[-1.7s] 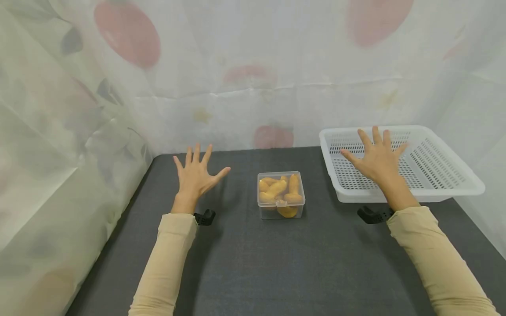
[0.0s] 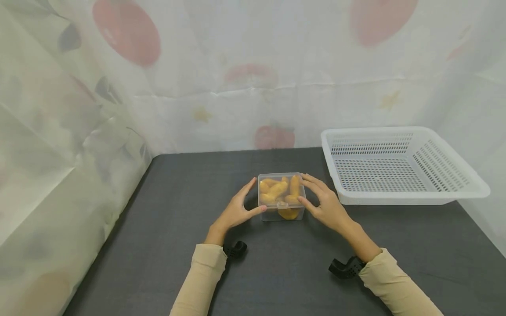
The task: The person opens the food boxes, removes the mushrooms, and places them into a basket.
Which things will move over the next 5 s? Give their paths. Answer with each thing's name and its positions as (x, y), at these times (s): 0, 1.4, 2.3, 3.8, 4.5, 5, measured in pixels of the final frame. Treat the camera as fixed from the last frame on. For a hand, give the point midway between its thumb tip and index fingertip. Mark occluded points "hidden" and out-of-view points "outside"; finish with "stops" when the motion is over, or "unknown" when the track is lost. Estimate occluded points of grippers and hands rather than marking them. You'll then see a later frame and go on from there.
clear hinged food box lid: (281, 190) (281, 190) (281, 191) (281, 184) (280, 178) (279, 173)
right hand: (295, 191) (274, 201) (274, 202) (277, 192) (284, 183) (288, 174)

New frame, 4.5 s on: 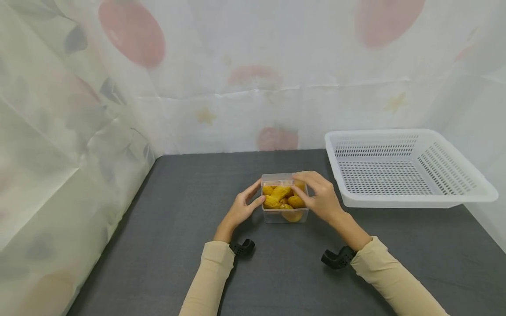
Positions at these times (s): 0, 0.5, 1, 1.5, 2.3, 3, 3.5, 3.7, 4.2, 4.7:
clear hinged food box lid: (284, 180) (283, 175) (282, 171) (283, 168) (282, 163) (282, 160) stops
right hand: (287, 185) (292, 176) (294, 172) (293, 168) (294, 156) (289, 151) (289, 148) (289, 147) (288, 147) (293, 150)

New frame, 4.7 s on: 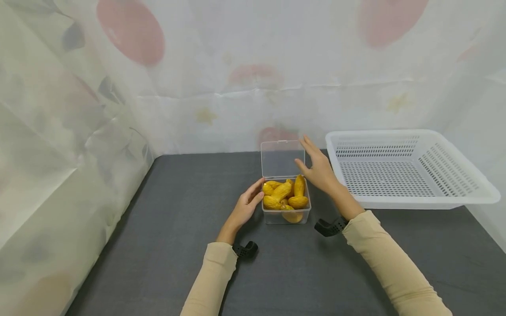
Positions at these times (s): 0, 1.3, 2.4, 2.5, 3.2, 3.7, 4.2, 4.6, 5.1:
yellow mushroom: (299, 194) (299, 194) (299, 195) (300, 195) (302, 190) (313, 179) (334, 169) (351, 165) (363, 167)
right hand: (293, 150) (293, 179) (295, 184) (296, 184) (303, 177) (318, 168) (342, 161) (359, 156) (373, 157)

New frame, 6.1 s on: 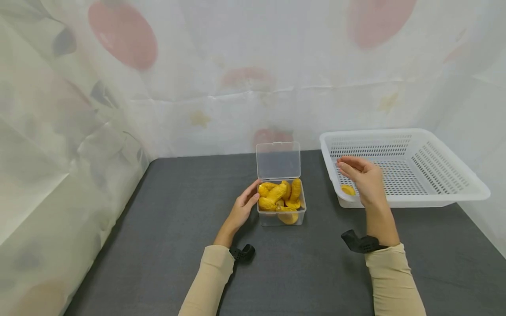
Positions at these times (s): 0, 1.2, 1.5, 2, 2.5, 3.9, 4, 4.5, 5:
yellow mushroom: (274, 196) (274, 196) (274, 196) (273, 195) (274, 197) (279, 191) (279, 191) (290, 182) (322, 165)
right hand: (333, 162) (287, 184) (283, 187) (280, 188) (278, 192) (286, 183) (287, 183) (299, 176) (331, 162)

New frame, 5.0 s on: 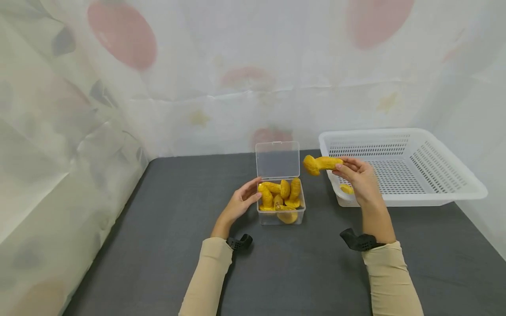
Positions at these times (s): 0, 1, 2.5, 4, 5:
yellow mushroom: (322, 164) (355, 159) hidden (352, 183) (352, 183)
right hand: (331, 162) (366, 159) (312, 166) (277, 187) (279, 185)

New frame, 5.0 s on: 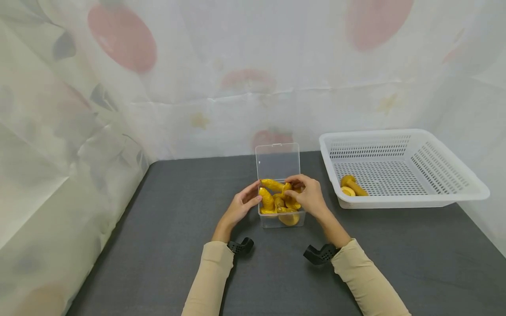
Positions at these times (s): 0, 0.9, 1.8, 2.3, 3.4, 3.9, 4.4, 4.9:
yellow mushroom: (277, 186) (288, 177) (316, 170) (337, 164) (378, 164) (370, 185) (370, 185) hidden
right hand: (280, 187) (292, 179) (320, 173) (341, 167) (383, 166) (379, 164) (358, 166) (336, 170)

